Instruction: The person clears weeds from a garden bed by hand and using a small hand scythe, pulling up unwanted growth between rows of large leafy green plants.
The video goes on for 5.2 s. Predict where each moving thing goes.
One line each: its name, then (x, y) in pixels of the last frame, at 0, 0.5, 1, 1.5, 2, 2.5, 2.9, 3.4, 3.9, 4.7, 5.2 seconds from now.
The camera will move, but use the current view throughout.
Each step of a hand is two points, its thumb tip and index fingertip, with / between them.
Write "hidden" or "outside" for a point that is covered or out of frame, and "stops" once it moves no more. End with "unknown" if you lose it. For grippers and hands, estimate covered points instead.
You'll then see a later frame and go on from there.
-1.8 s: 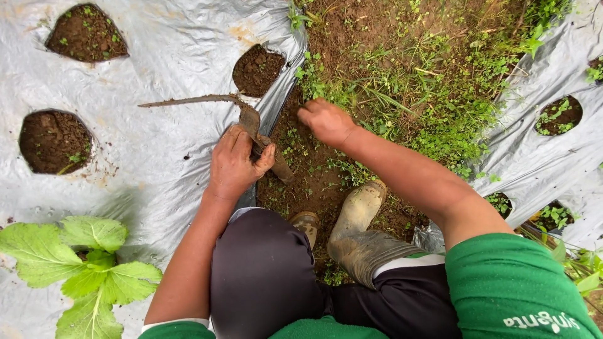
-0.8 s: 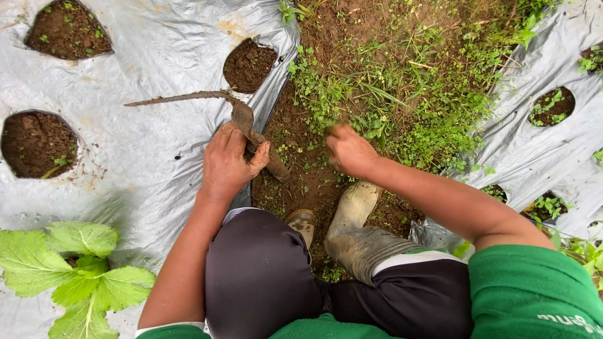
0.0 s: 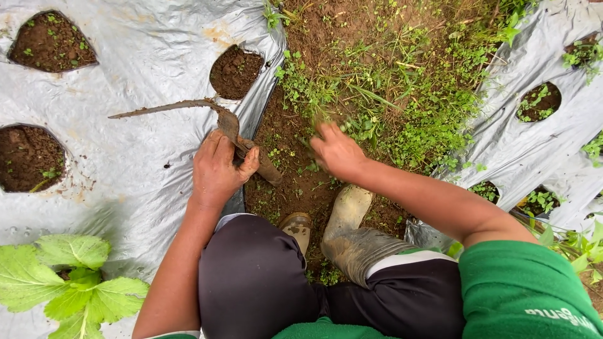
left hand: (256, 146)/(232, 153) (255, 146)/(234, 150) (257, 147)/(235, 149) (258, 146)/(235, 154) (254, 146)/(233, 153) (255, 146)/(236, 147) (255, 145)/(236, 147) (256, 146)/(235, 153) (257, 148)/(238, 145) (257, 149)/(238, 144) (257, 148)/(234, 134)
right hand: (322, 154)/(318, 144) (321, 135)/(324, 143) (320, 98)/(326, 76) (332, 127)/(331, 125) (310, 81)/(299, 89) (294, 99)/(298, 52) (298, 70)/(289, 71) (300, 82)/(302, 72) (300, 101)/(311, 78) (302, 104)/(303, 106) (307, 114)/(305, 92)

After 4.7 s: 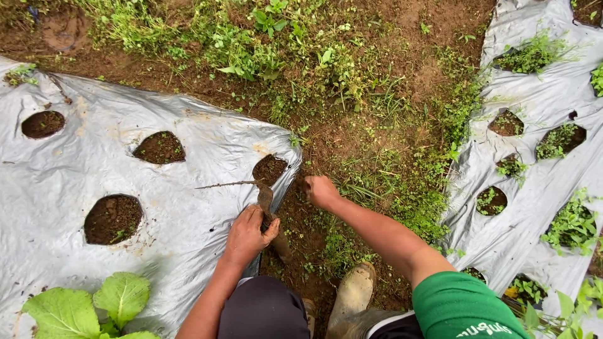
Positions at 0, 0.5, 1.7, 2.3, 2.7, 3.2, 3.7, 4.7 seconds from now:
hand sickle with wooden handle: (265, 197) (263, 196) (388, 182) (415, 222) (418, 225) (399, 237) (426, 225) (373, 247)
left hand: (277, 219)/(262, 216) (275, 221)/(259, 210) (393, 209)/(377, 205) (343, 221)/(341, 215) (382, 227)/(390, 210) (346, 244)/(349, 245) (336, 245)/(345, 244) (350, 244)/(351, 242)
right hand: (309, 195)/(311, 196) (314, 201)/(312, 186) (369, 240)/(378, 222) (403, 252)/(409, 255) (410, 252)/(417, 258) (404, 268)/(408, 270) (413, 261)/(419, 265) (398, 293)/(400, 290)

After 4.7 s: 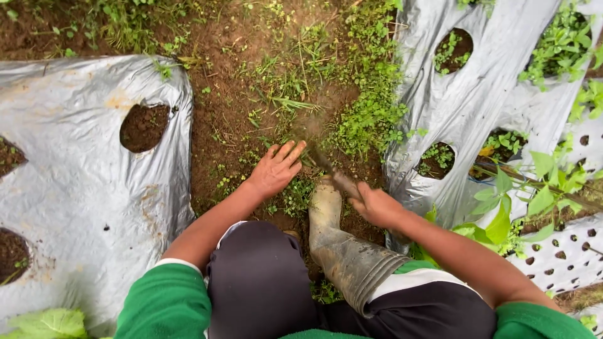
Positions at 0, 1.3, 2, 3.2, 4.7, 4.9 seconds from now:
hand sickle with wooden handle: (320, 160) (313, 133) (304, 124) (313, 146) (349, 81) (349, 81)
left hand: (295, 164)/(296, 162) (275, 158)/(283, 153) (272, 157)/(276, 152) (270, 158)/(274, 157) (290, 211)/(297, 166) (284, 225)/(297, 180)
right hand: (355, 200)/(360, 194) (338, 168)/(345, 165) (329, 156)/(337, 153) (346, 186)/(351, 179) (340, 130)/(345, 123) (301, 113)/(297, 84)

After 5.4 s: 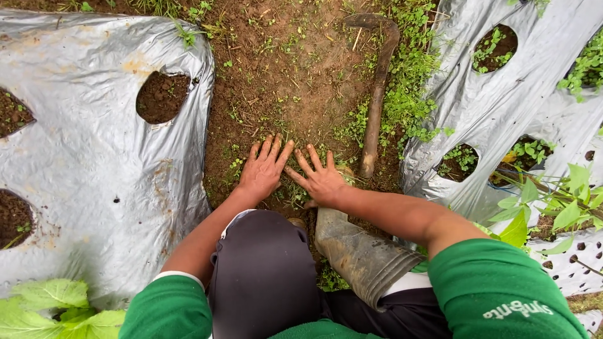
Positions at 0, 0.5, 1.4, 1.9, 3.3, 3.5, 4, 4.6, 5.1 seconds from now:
bunch of pulled weeds: (294, 179) (285, 142) (281, 121) hidden hidden hidden hidden hidden hidden
left hand: (279, 184)/(290, 143) (269, 146)/(272, 114) (190, 140)/(187, 121) (195, 143)/(195, 125) (194, 141)/(193, 126) (195, 141)/(194, 126) (190, 142)/(191, 125) (193, 139)/(195, 126) (196, 140)/(199, 128)
right hand: (305, 207)/(289, 170) (313, 143)/(280, 110) (306, 123)/(300, 99) unknown

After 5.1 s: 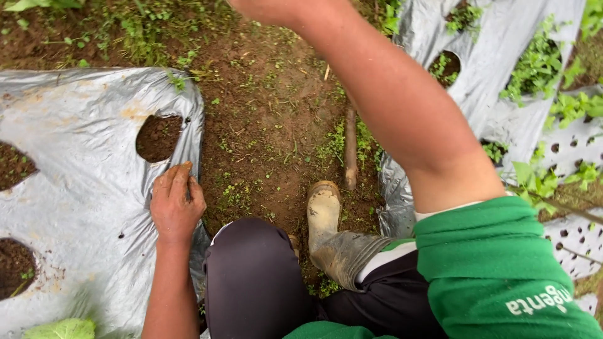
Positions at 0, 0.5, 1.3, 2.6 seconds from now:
hand sickle with wooden handle: (351, 118) (355, 107) (457, 96) (432, 139)
left hand: (189, 175)/(191, 164) (191, 178)/(192, 166) (350, 152)/(359, 148) (349, 143)/(351, 141)
right hand: (260, 33)/(261, 36) (341, 158)/(359, 152) (429, 169)/(431, 149) (419, 207)/(423, 193)

